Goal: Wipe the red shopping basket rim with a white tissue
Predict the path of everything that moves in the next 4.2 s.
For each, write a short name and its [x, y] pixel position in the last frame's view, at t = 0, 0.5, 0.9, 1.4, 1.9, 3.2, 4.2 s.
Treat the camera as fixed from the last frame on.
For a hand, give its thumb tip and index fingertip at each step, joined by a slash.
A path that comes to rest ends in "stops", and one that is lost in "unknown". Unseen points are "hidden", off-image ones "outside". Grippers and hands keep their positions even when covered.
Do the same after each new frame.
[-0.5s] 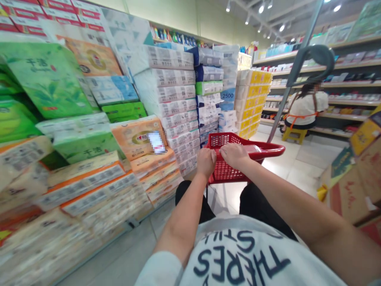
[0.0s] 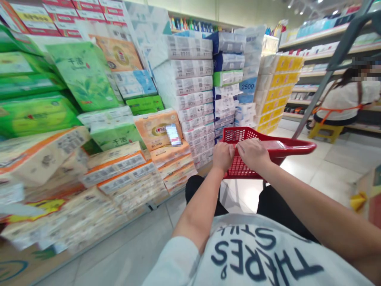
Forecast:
white tissue: [238, 147] [236, 148] [236, 149] [238, 150] [238, 145] [242, 138] [245, 138]
right hand: [239, 147]/[240, 149] [237, 149]/[237, 147] [237, 150]/[235, 145] [242, 155]/[236, 148] [241, 149]/[238, 144] [244, 139]/[244, 140] [248, 139]/[247, 140]

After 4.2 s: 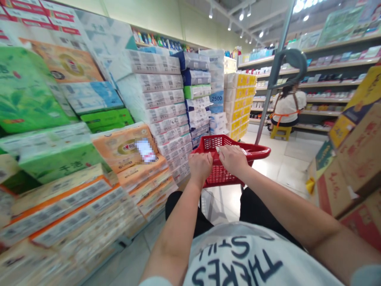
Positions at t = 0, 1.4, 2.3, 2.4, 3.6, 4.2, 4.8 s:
white tissue: [218, 149] [217, 153] [214, 159] [213, 158] [216, 156] [216, 161] [211, 149]
right hand: [220, 150]/[220, 149] [219, 155]/[217, 150] [220, 168]/[210, 164] [219, 169]/[209, 165] [222, 169]/[213, 165] [220, 175]/[211, 172] [214, 151]/[209, 149]

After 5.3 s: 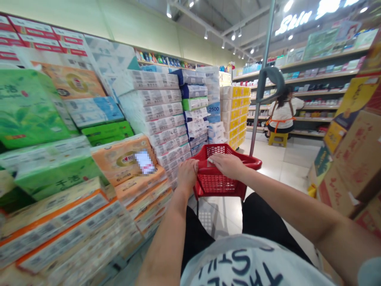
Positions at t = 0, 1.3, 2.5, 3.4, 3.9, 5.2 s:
left hand: [197, 163]/[198, 162] [204, 164]/[204, 165] [204, 164]/[205, 165] stops
right hand: [215, 162]/[210, 159] [215, 159]/[216, 161] [210, 160]/[210, 161] [211, 163]/[207, 160] [213, 170]/[206, 164] [213, 160]/[215, 161]

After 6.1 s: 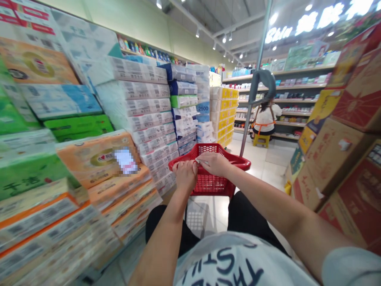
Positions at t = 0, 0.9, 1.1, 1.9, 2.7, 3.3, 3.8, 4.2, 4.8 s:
white tissue: [198, 160] [200, 160] [200, 159] [200, 160] [200, 163] [200, 166] [202, 169] [200, 171] [203, 158]
right hand: [202, 163]/[197, 160] [203, 160]/[199, 158] [202, 160]/[198, 158] [203, 161]/[200, 159] [205, 166]/[199, 161] [206, 173]/[197, 166] [209, 179]/[199, 176] [206, 176]/[198, 167] [204, 157]/[202, 160]

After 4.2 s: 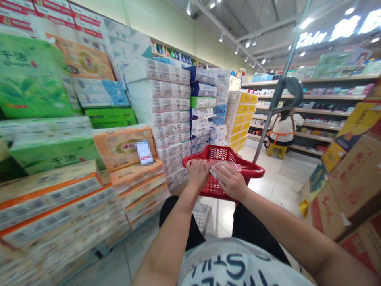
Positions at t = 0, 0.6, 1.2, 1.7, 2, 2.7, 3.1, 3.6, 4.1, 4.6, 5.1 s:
white tissue: [214, 171] [217, 159] [212, 158] [225, 161] [228, 166] [227, 162] [224, 166] [224, 167] [226, 170] [227, 165] [225, 166]
left hand: [208, 163]/[208, 164] [208, 164]/[208, 164] [208, 164]/[208, 165] [222, 161]/[223, 150] [223, 165]/[224, 159] [226, 159]/[221, 161] [221, 163]/[222, 161] [221, 165]/[222, 161] [222, 165]/[223, 162] [222, 161]/[219, 165] [223, 163]/[223, 163]
right hand: [220, 177]/[212, 167] [219, 158]/[216, 161] [214, 160]/[210, 159] [218, 166]/[213, 151] [229, 156]/[225, 159] [228, 160]/[227, 163] [227, 161]/[226, 163] [227, 162]/[226, 162] [228, 162]/[227, 166] stops

